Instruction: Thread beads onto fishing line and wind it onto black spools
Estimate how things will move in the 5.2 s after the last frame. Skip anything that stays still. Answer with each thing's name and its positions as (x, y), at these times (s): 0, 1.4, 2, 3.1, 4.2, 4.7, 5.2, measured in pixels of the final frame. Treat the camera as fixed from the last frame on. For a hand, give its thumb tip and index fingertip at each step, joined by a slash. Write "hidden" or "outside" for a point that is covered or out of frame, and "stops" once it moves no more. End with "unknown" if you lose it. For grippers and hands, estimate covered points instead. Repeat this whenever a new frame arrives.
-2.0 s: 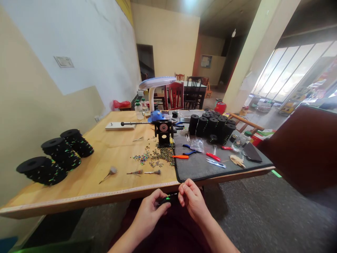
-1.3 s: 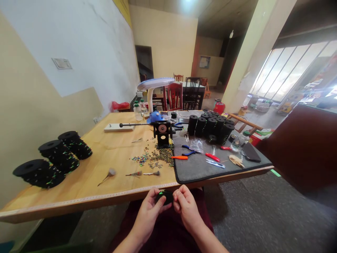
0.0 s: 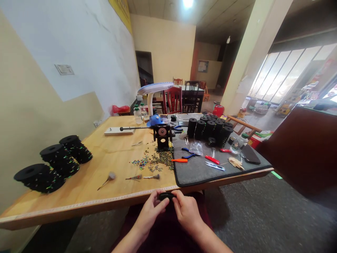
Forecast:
black spool with green beads: (166, 197) (167, 203) (171, 205) (169, 208) (166, 212) (150, 208) (139, 211)
left hand: (168, 198)/(167, 193) (164, 198)/(163, 196) (172, 205)/(169, 198) (170, 213)/(170, 205) (167, 212)/(164, 206) (152, 206)/(148, 203) (140, 209)/(137, 205)
right hand: (173, 199)/(169, 196) (176, 202)/(176, 209) (176, 201)/(172, 204) (173, 205)/(170, 209) (178, 194)/(176, 199) (177, 179)/(177, 181) (153, 168)/(152, 169)

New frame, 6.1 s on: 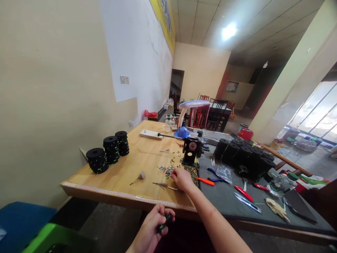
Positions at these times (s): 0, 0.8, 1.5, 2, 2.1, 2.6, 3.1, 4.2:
black spool with green beads: (164, 223) (176, 219) (174, 220) (174, 222) (174, 221) (176, 221) (177, 222) (176, 229)
left hand: (166, 220)/(162, 215) (177, 223)/(175, 217) (175, 225)/(173, 219) (177, 226)/(174, 220) (176, 226)/(173, 221) (177, 226)/(172, 221) (177, 224)/(173, 219) (182, 218)/(173, 219)
right hand: (172, 175)/(172, 177) (182, 214)/(181, 220) (181, 215)/(181, 222) (181, 217)/(181, 224) (180, 218)/(181, 224) (180, 217)/(181, 224) (183, 214)/(182, 217) (181, 217)/(183, 226)

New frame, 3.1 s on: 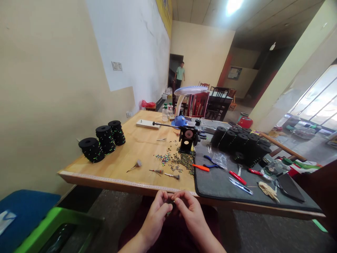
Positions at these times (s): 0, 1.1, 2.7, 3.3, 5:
black spool with green beads: (171, 204) (169, 211) (158, 196) (157, 193) (84, 141)
left hand: (171, 207)/(167, 202) (175, 201)/(168, 202) (159, 208)/(158, 186) (158, 203)/(155, 184) (90, 144)/(76, 135)
right hand: (176, 198)/(175, 200) (175, 200)/(177, 208) unknown

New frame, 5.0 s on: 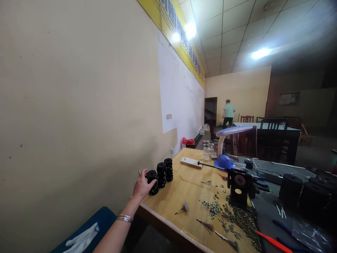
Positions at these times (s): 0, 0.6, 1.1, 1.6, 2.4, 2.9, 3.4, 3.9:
black spool with green beads: (151, 175) (151, 174) (186, 222) (199, 245) (202, 249) (203, 250) (204, 251) (205, 252)
left hand: (154, 178)/(148, 169) (154, 176)/(148, 169) (186, 228)/(183, 214) outside/(195, 232) outside/(201, 238) outside/(202, 240) outside/(203, 239) outside/(204, 241)

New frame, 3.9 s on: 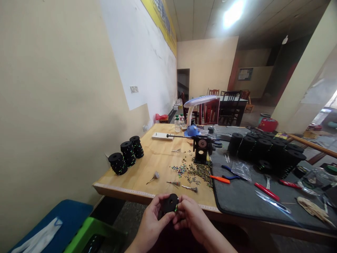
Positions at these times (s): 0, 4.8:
black spool with green beads: (170, 205) (224, 214)
left hand: (173, 213)/(170, 197) (219, 229)/(217, 224)
right hand: (179, 207)/(176, 205) (227, 229)/(221, 215)

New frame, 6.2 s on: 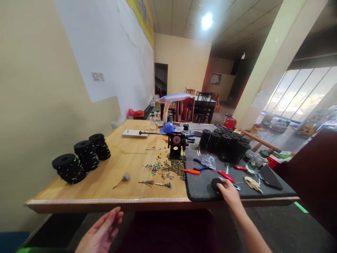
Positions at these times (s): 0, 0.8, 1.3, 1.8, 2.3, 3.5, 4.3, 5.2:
brown brush-like bundle of line stoppers: (147, 182) (147, 182) (147, 182) (147, 182) (151, 182) (165, 234) (171, 235) (174, 240)
left hand: (120, 214)/(119, 210) (174, 230)/(177, 239) unknown
right hand: (219, 183)/(219, 183) (168, 212)/(167, 218) (187, 193)/(185, 199) (187, 195)/(187, 203) (181, 213)/(183, 222) (174, 232)/(177, 241) (172, 236)/(173, 245) (175, 233)/(179, 241)

